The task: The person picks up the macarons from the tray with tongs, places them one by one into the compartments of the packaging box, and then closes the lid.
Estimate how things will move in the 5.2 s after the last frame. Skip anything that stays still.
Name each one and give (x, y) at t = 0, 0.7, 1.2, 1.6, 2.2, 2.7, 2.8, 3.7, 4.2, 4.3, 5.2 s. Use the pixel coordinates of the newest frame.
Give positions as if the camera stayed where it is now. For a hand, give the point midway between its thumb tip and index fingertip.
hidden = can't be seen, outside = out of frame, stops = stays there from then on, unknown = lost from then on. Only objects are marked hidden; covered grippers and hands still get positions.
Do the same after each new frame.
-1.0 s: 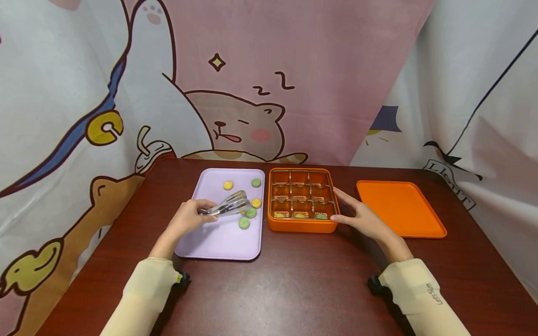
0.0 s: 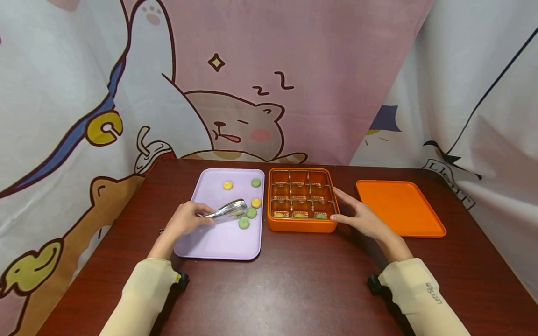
metal tongs: (221, 212) (223, 204) (228, 199) (235, 194) (247, 190) (254, 189) (255, 189) (251, 186) (233, 182) (229, 183) (215, 186)
yellow macaron: hidden hidden hidden hidden hidden (274, 186) (276, 187) (282, 197) stops
left hand: (219, 218) (221, 212) (226, 206) (232, 202) (245, 196) (254, 194) (256, 194) (251, 191) (232, 189) (229, 188) (216, 192)

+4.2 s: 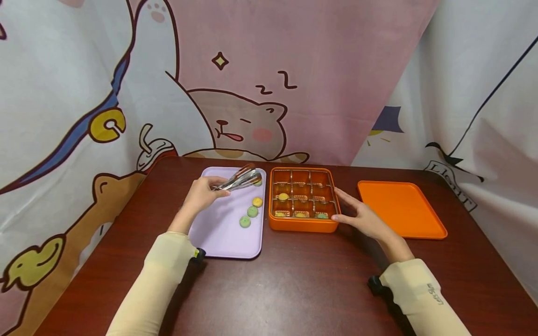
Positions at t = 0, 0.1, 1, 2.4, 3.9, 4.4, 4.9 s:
metal tongs: (235, 181) (231, 182) (217, 184) (214, 191) (234, 185) (244, 184) (257, 185)
yellow macaron: (230, 184) (230, 184) (230, 184) (231, 183) (253, 177) (264, 174) (276, 174)
left hand: (234, 187) (231, 187) (218, 190) (214, 197) (231, 192) (241, 189) (255, 189)

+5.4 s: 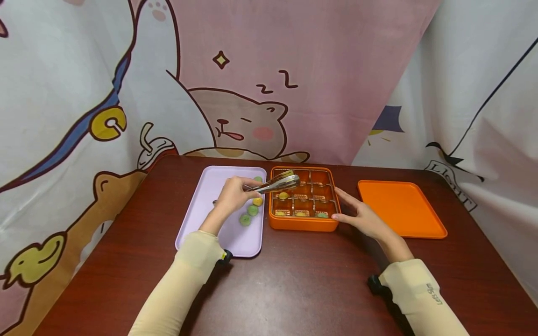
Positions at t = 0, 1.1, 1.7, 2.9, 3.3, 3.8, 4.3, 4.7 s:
metal tongs: (271, 186) (266, 189) (259, 192) (229, 205) (223, 209) (221, 216) (221, 220) (220, 223)
yellow macaron: (289, 176) (302, 197) stops
left hand: (267, 190) (264, 193) (254, 197) (224, 210) (220, 215) (218, 221) (215, 226) (215, 228)

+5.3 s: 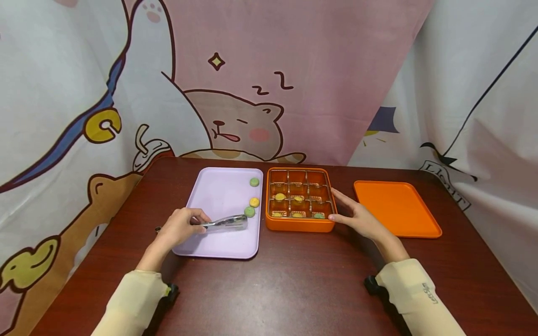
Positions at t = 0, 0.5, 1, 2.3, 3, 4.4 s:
metal tongs: (217, 223) (223, 211) (232, 204) (260, 190) (276, 187) (292, 182)
green macaron: (240, 220) (246, 207) (256, 199) (284, 186) (300, 183) (317, 198)
left hand: (212, 227) (217, 216) (227, 208) (256, 194) (273, 190) (289, 185)

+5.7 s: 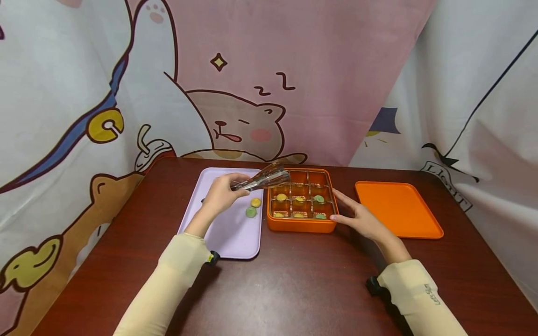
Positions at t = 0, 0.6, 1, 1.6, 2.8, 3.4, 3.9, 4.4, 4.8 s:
metal tongs: (258, 181) (248, 184) (243, 187) (236, 190) (230, 213) (228, 215) (232, 199) (245, 182) (255, 177)
green macaron: (250, 212) (250, 212) (250, 212) (250, 212) (250, 212) (251, 214) (254, 196) (266, 175) (276, 170)
left hand: (255, 185) (245, 188) (241, 191) (233, 195) (224, 216) (223, 217) (227, 203) (242, 186) (253, 180)

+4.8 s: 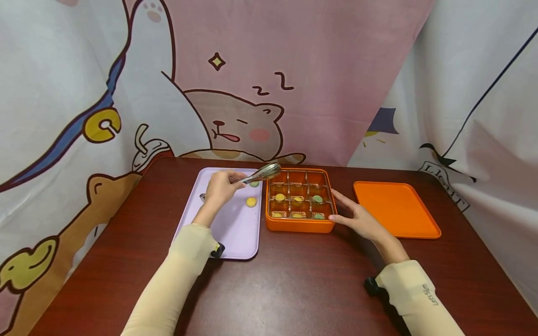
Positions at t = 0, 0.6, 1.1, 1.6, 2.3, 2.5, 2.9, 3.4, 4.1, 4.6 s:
metal tongs: (253, 177) (259, 175) (249, 174) (241, 178) (238, 181) (237, 182) (235, 186) (232, 188) (237, 180) (244, 177)
green macaron: (274, 170) (278, 184) stops
green macaron: (254, 184) (254, 184) (254, 184) (254, 184) (254, 184) (254, 184) (254, 184) (251, 180) (255, 171) (264, 166)
left hand: (251, 180) (256, 179) (247, 180) (241, 183) (237, 187) (236, 189) (234, 192) (230, 193) (235, 185) (245, 181)

